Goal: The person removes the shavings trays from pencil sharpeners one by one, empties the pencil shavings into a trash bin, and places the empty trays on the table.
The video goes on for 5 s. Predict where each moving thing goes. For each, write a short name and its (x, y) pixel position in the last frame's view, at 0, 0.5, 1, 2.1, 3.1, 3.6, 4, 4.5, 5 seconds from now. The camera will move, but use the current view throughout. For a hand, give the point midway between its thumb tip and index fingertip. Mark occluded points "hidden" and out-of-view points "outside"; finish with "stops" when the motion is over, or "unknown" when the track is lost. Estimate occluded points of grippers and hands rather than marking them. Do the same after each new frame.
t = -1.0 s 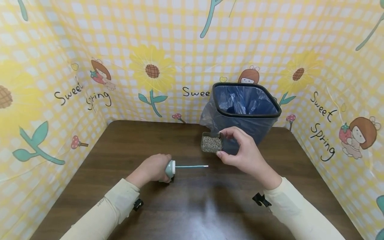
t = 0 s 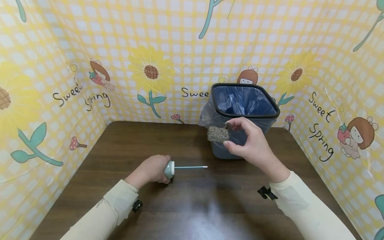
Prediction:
clear gray shavings tray: (218, 133) (221, 127) (224, 122) (228, 115) (232, 106) (233, 103) (234, 101) (237, 99) (239, 99)
right hand: (219, 133) (223, 128) (225, 125) (230, 116) (233, 108) (233, 104) (235, 102) (237, 101) (239, 101)

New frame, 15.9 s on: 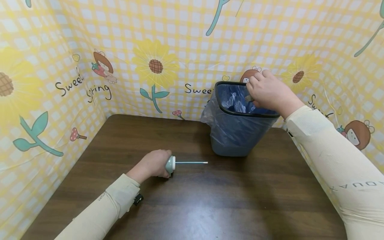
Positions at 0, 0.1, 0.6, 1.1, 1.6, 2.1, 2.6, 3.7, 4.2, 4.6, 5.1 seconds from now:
right hand: (248, 96) (248, 96) (248, 96) (245, 93) (242, 88) (240, 84) (240, 86) (239, 90) stops

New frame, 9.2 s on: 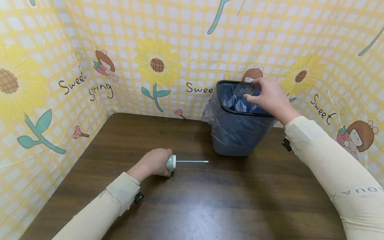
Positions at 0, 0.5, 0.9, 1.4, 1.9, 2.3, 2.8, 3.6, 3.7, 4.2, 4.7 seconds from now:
clear gray shavings tray: (245, 89) (245, 90) (246, 90) (248, 89) (246, 91) (246, 90) (240, 90) (228, 89) (227, 89) (219, 89) (209, 90)
right hand: (240, 91) (242, 91) (243, 91) (245, 90) (244, 91) (243, 91) (238, 90) (228, 90) (226, 90) (220, 88) (210, 89)

